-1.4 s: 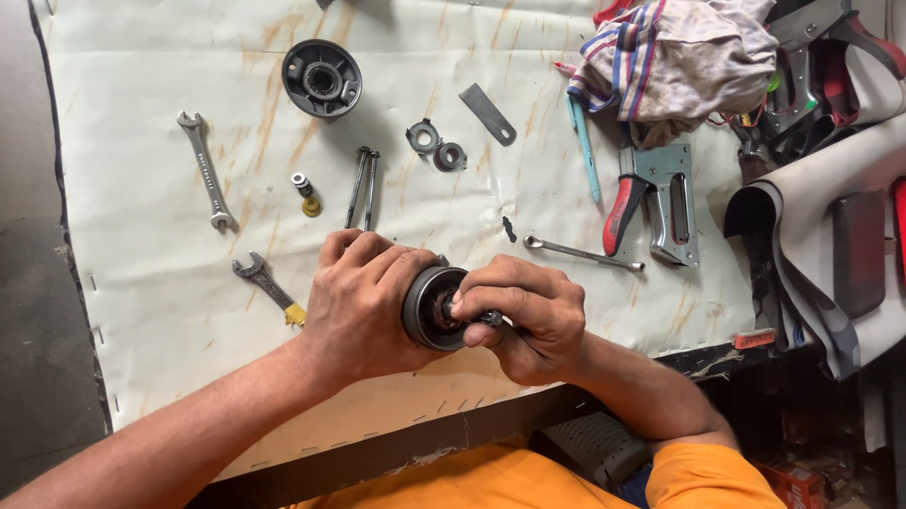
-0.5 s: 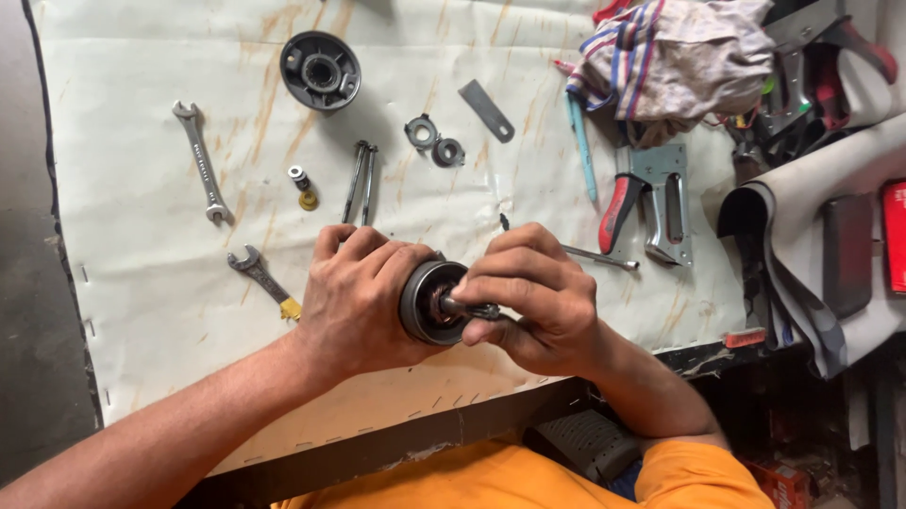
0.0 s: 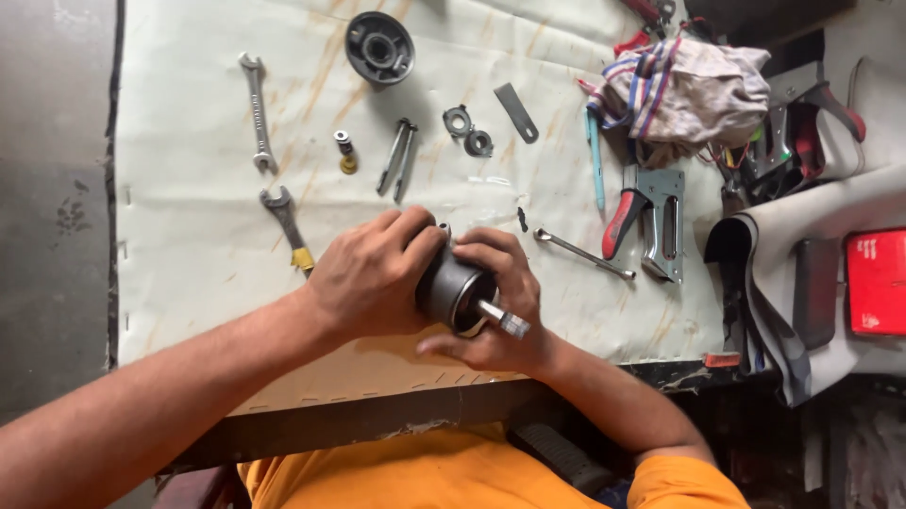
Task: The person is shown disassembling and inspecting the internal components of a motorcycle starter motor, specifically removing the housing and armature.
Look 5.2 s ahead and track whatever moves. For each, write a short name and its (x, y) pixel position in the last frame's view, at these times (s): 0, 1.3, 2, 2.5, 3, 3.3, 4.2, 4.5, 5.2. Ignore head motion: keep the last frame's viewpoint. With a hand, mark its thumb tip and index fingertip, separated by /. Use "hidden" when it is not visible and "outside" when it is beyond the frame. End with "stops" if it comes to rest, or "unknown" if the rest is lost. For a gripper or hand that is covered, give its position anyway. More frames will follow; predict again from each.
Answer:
grey cylindrical motor housing: (457, 291) (480, 270) (481, 265) (488, 264) (493, 263) (497, 261) (625, 249) (637, 247) (583, 229)
motor armature with splined shaft: (478, 305) (514, 253) (518, 246) (522, 245) (526, 245) (529, 241) (443, 307) (437, 315) (439, 302)
motor end cap with brush holder: (426, 276) (432, 288) (437, 285) (436, 287) (436, 289) (435, 288) (399, 317) (396, 321) (400, 309)
left hand: (424, 295)/(435, 236) (440, 333)/(417, 281) (441, 328)/(425, 271) (441, 329)/(420, 278) (438, 332)/(418, 279) (439, 333)/(418, 281) (415, 356)/(396, 304) (420, 359)/(405, 307) (426, 348)/(419, 283)
right hand: (419, 349)/(464, 246) (484, 290)/(482, 229) (486, 275)/(483, 228) (492, 269)/(488, 225) (498, 266)/(490, 227) (505, 264)/(494, 226) (696, 233)/(636, 210) (693, 219)/(602, 223) (562, 224)/(615, 196)

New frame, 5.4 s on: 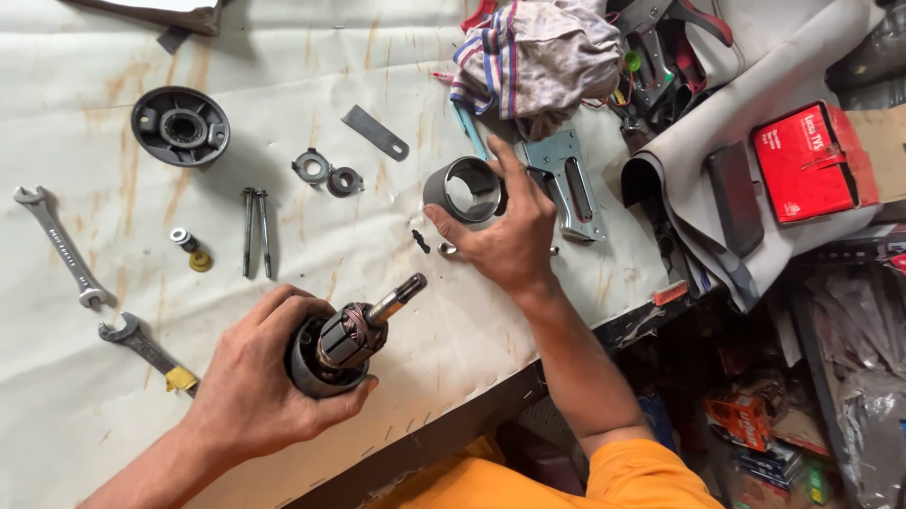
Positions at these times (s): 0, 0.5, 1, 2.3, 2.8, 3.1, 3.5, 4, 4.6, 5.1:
grey cylindrical motor housing: (464, 194) (445, 201) stops
motor armature with splined shaft: (354, 334) (346, 320) (363, 311) (382, 321) (381, 323) (384, 320) (387, 318) (435, 293) (427, 296) (428, 303)
motor end cap with brush holder: (321, 359) (305, 344) (312, 332) (336, 325) (335, 330) (337, 327) (331, 331) (309, 330) stops
left hand: (362, 386)/(332, 327) (347, 362)/(307, 305) (326, 343)/(305, 289) (319, 333)/(325, 277) (324, 336)/(326, 283) (321, 329)/(324, 281) (320, 330)/(321, 285) (323, 343)/(303, 283) (340, 339)/(299, 274) (332, 335)/(304, 271)
right hand: (430, 206)/(497, 137) (430, 228)/(488, 155) (388, 341)/(367, 275) (369, 357)/(374, 289) (371, 356)/(369, 293) (374, 353)/(375, 293) (375, 350)/(374, 291) (421, 322)/(417, 257) (417, 325)/(414, 264) (417, 336)/(411, 270)

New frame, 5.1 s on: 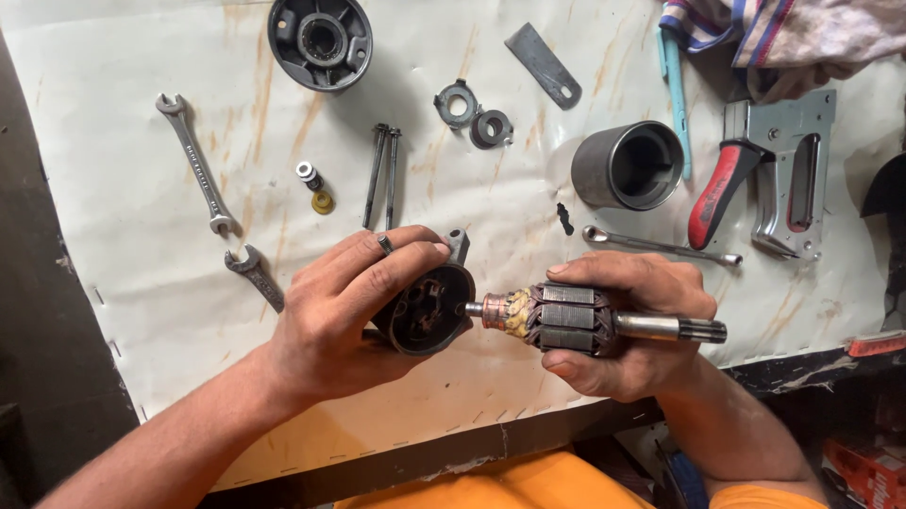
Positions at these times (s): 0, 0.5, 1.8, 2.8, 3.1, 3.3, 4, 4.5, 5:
motor armature with splined shaft: (575, 318) (608, 309) (555, 322) (595, 271) stops
motor end cap with brush holder: (425, 305) (418, 291) (429, 296) (437, 300) (442, 296) (442, 297) (453, 319) (450, 312) (449, 307)
left hand: (451, 315)/(437, 246) (456, 323)/(427, 229) (465, 327)/(422, 240) (471, 318)/(434, 249) (467, 316)/(440, 245) (462, 311)/(442, 245) (484, 402)/(467, 265) (472, 356)/(446, 256) (475, 350)/(440, 255)
right hand: (549, 359)/(567, 267) (606, 330)/(602, 259) (543, 283)/(565, 273) (463, 299)/(469, 284) (463, 296)/(471, 276) (468, 296)/(476, 278) (490, 285)/(490, 263) (477, 353)/(451, 322) (489, 349)/(491, 329)

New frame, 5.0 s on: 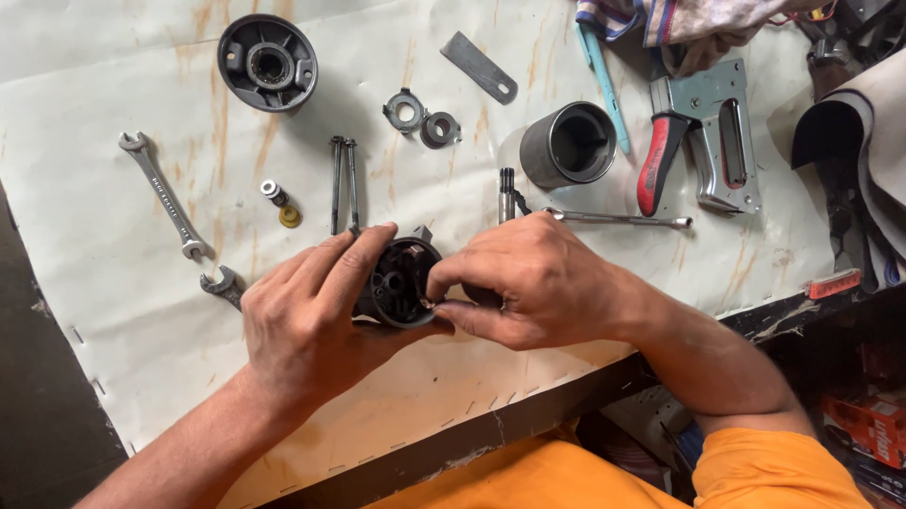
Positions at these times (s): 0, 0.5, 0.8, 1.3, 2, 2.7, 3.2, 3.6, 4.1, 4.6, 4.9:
small coil spring: hidden hidden hidden hidden hidden (444, 202) (432, 199) (418, 199) stops
left hand: (438, 321)/(384, 231) (438, 305)/(373, 228) (439, 306)/(377, 233) (444, 313)/(380, 238) (443, 337)/(384, 240) (446, 327)/(363, 239) (447, 339)/(366, 243) (438, 330)/(369, 241) (425, 317)/(377, 249) (417, 312)/(381, 248) (412, 311)/(381, 248)
right hand: (446, 314)/(443, 292) (437, 316)/(445, 293) (431, 291)/(421, 269) (426, 292)/(433, 288) (430, 293)/(430, 285) (443, 215)/(440, 194) (432, 214)/(432, 184) (417, 301)/(401, 284) (423, 310)/(419, 294) (428, 312)/(436, 293) (423, 309)/(435, 296)

